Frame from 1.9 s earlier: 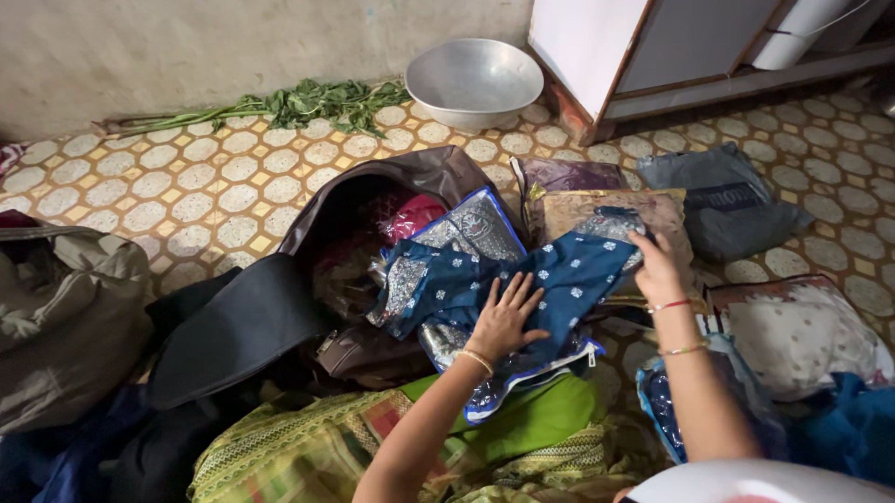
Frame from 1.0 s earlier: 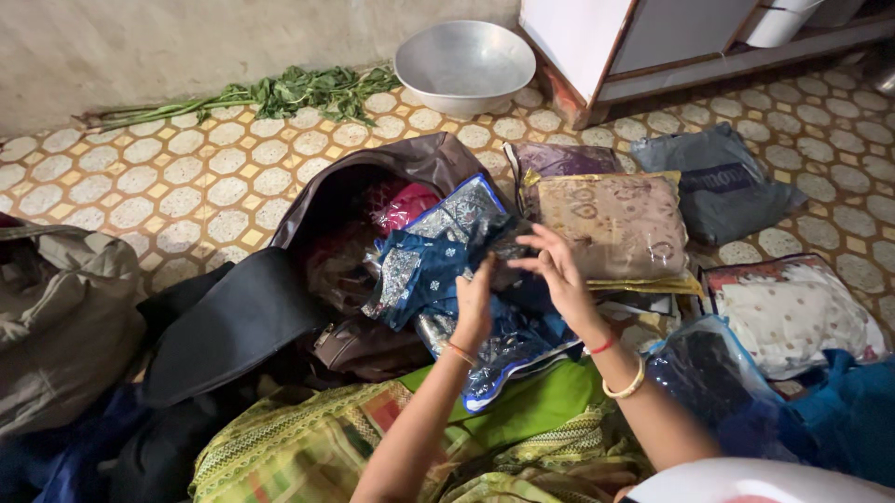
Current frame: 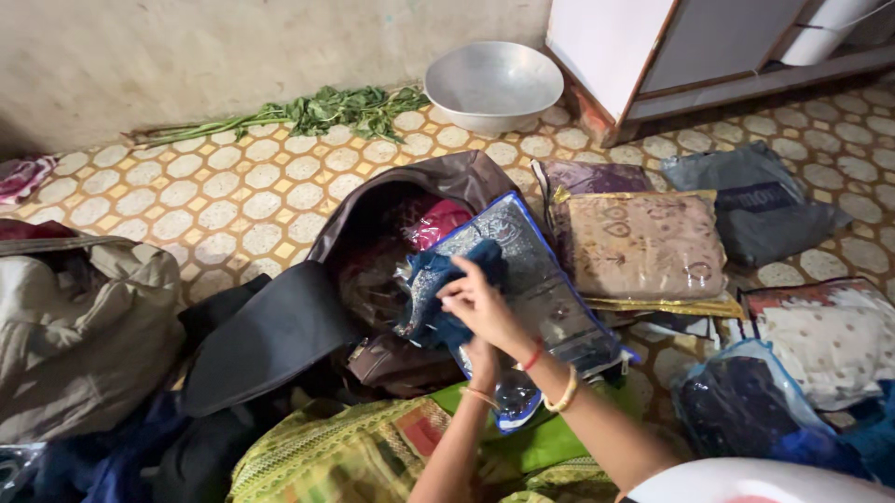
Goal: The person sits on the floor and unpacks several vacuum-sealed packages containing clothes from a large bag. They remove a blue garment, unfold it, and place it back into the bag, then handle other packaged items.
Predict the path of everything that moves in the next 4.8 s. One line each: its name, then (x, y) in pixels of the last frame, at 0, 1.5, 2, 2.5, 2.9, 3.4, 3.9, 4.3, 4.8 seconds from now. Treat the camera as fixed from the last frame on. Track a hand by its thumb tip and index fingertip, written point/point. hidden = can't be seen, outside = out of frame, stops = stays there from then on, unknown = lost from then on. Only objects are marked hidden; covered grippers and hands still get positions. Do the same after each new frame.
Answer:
blue patterned garment: (445, 289) (425, 239) (403, 219) (391, 231) (551, 266) (644, 359) (549, 381) (506, 295) (501, 286)
clear zip pouch with blue trim: (529, 300) (529, 300) (529, 300) (529, 300) (529, 300) (528, 312) (553, 348) (515, 310) (515, 295)
left hand: (489, 312)/(486, 301) (405, 240)/(409, 232) (380, 222)/(369, 212) (389, 235)/(374, 220) (572, 337)/(589, 307) (541, 385)/(550, 363) (551, 376)/(567, 356) (545, 399)/(554, 381) (558, 396)/(576, 370)
right hand: (458, 296)/(466, 261) (582, 296)/(562, 281) (536, 316)/(517, 304) (628, 256)/(609, 242) (577, 273)/(568, 278) (671, 350)/(657, 338) (569, 339)/(563, 327) (523, 294)/(554, 274) (482, 328)/(484, 289)

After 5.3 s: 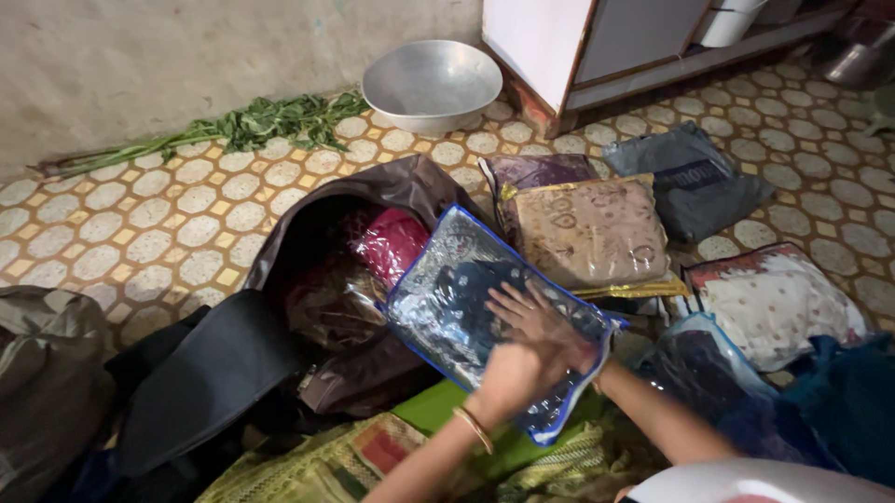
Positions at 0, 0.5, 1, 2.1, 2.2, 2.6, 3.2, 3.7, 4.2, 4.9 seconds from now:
blue patterned garment: (482, 300) (496, 308) (479, 311) (481, 273) (474, 268) (470, 279) (462, 289) stops
clear zip pouch with blue trim: (489, 314) (517, 336) (524, 361) (529, 282) (535, 278) (537, 292) (499, 308) (497, 304) (513, 301) (520, 299)
left hand: (561, 361)/(558, 338) (532, 331)/(516, 289) (613, 334)/(606, 291) (617, 264)/(612, 265) (614, 256)/(608, 258) (610, 253)/(590, 261) (610, 264)/(602, 263) (602, 279)/(587, 274) (598, 266)/(580, 268) (589, 251)/(579, 255)
right hand: (503, 334)/(488, 304) (626, 366)/(623, 352) (599, 395)/(596, 380) (554, 359)/(546, 348) (559, 350)/(549, 334) (608, 304)/(619, 290) (594, 280)/(575, 275) (560, 313)/(560, 302) (607, 295)/(615, 287) (601, 324)/(598, 322)

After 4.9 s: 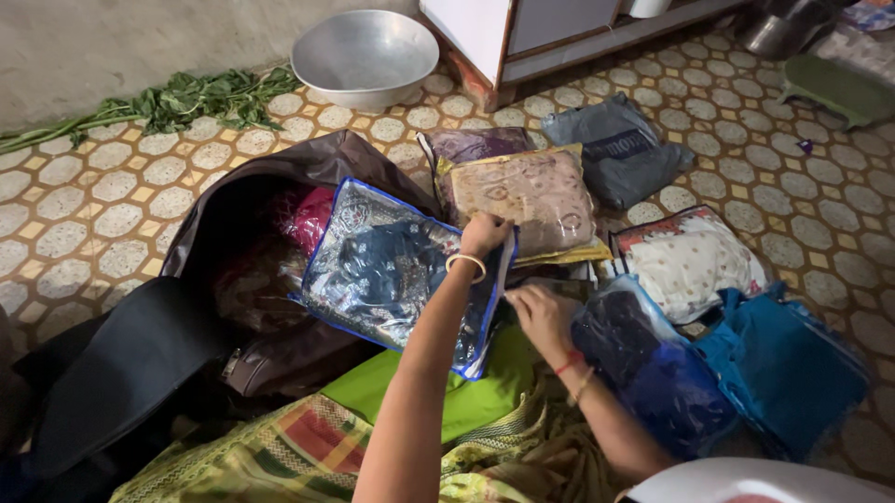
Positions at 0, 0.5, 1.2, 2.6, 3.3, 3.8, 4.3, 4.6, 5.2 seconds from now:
blue patterned garment: (389, 265) (393, 269) (395, 265) (380, 263) (387, 287) (240, 243) (273, 281) (276, 272) (262, 279)
clear zip pouch with blue trim: (403, 275) (403, 277) (405, 275) (387, 274) (393, 289) (241, 255) (279, 290) (284, 280) (278, 288)
brown duffel bag: (268, 258) (268, 258) (268, 258) (268, 258) (270, 274) (293, 273) (302, 262) (302, 262) (295, 277)
left hand: (512, 223)/(504, 228) (501, 306)/(477, 263) (479, 317)/(475, 274) (499, 269)/(478, 230) (158, 298)/(155, 291) (158, 315)/(131, 292) (233, 315)/(210, 287) (294, 351)/(270, 296) (303, 303)/(303, 292)
right hand: (514, 295)/(513, 293) (511, 298)/(510, 295) (501, 304)/(503, 300) (480, 381)/(484, 374) (452, 260)/(438, 267) (294, 189)/(270, 200) (316, 279)/(305, 291) (321, 320)/(345, 319) (319, 345)/(332, 334)

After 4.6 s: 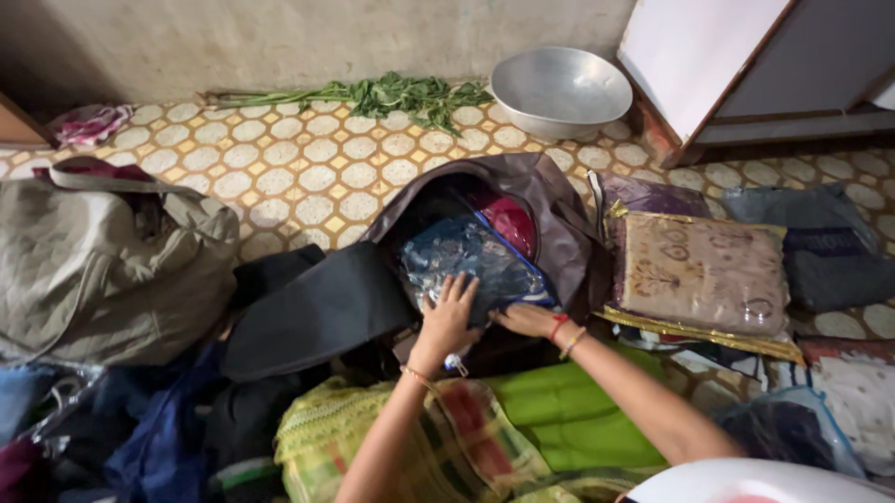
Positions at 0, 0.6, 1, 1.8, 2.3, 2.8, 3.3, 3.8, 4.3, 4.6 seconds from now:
blue patterned garment: (468, 258) (459, 261) (460, 267) (463, 247) (444, 282) hidden hidden hidden hidden hidden
clear zip pouch with blue trim: (473, 268) (468, 273) (470, 272) (465, 250) (456, 283) (464, 261) (457, 259) (420, 275) stops
gold-trimmed package of beige cloth: (699, 277) (699, 277) (699, 277) (699, 277) (699, 277) (699, 277) (699, 277) (708, 267) (714, 274) (761, 260)
brown duffel bag: (482, 258) (489, 267) (493, 268) (495, 250) (493, 276) (483, 265) (490, 259) (453, 241) stops
left hand: (476, 332)/(474, 278) (477, 293)/(479, 284) (475, 317)/(458, 317) (376, 222)/(353, 225) (380, 210)/(370, 221) (454, 253)/(445, 231) (482, 300)/(480, 250) (487, 249)/(485, 235) (489, 283)/(495, 273) (423, 312)/(429, 301)
right hand: (490, 314)/(503, 321) (506, 335)/(517, 330) (508, 322)/(520, 321) (477, 241)/(486, 213) (453, 293)/(464, 275) (507, 268)/(521, 276) (550, 279)/(572, 291) (716, 302)/(707, 301) (761, 273)/(758, 274) (847, 211)/(859, 201)

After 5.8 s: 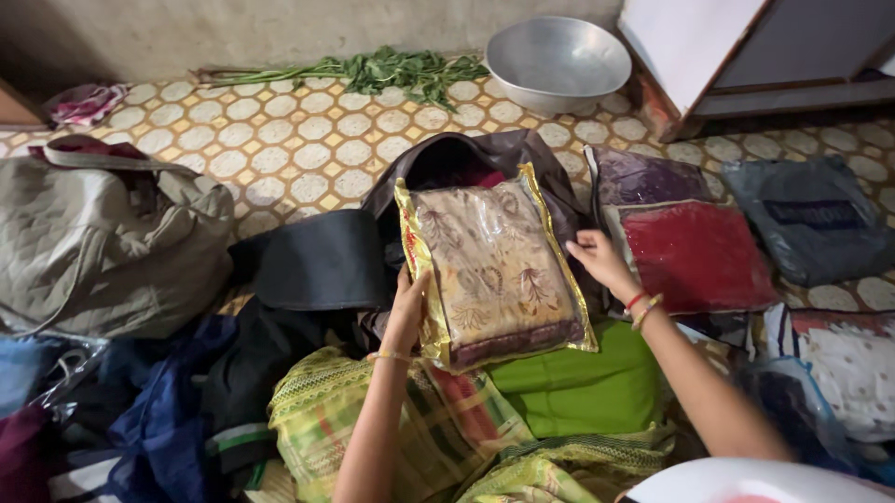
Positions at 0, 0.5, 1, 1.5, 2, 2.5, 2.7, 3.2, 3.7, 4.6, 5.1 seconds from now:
gold-trimmed package of beige cloth: (492, 270) (495, 271) (562, 228) (520, 271) (524, 271) (521, 270) (521, 264) (524, 265) (531, 270) (530, 263) (530, 255)
left hand: (427, 274)/(415, 260) (445, 271)/(433, 258) (488, 154)/(478, 120) (528, 278)/(521, 248) (656, 328)/(638, 342) (650, 337)/(638, 342) (646, 331)/(627, 335) (647, 322)/(638, 330) (444, 358)/(434, 362) (526, 289)/(520, 290) (504, 236)/(505, 231)
right hand: (567, 243)/(573, 237) (566, 256)/(563, 259) (599, 301)/(592, 293) (660, 323)/(660, 324) (655, 334)/(658, 323) (643, 311)/(635, 319) (650, 309)/(638, 314) (648, 313)/(643, 314) (655, 298)/(650, 297) (568, 310)/(560, 312) (570, 257)/(559, 253)

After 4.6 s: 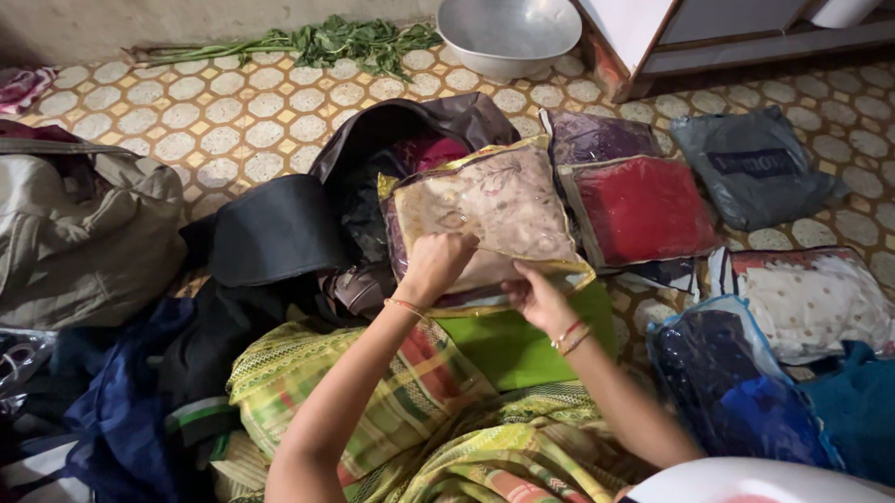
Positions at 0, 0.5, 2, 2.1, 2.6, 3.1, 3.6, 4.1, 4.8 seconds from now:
gold-trimmed package of beige cloth: (482, 224) (479, 214) (456, 191) (458, 187) (471, 200) (481, 201) (477, 218) stops
left hand: (473, 246)/(469, 248) (450, 195)/(451, 190) (419, 171)/(441, 128) (415, 162)/(439, 117) (426, 169)/(455, 122) (435, 197)/(465, 146) (445, 293)/(476, 258) (461, 307)/(480, 277) (395, 298)/(400, 314)
right hand: (522, 268)/(515, 270) (516, 213)/(506, 209) (490, 175)/(485, 175) (494, 178)/(488, 178) (503, 225)/(502, 221) (547, 201)/(549, 195) (571, 235)/(554, 229) (564, 255)/(553, 249) (403, 318)/(410, 309)

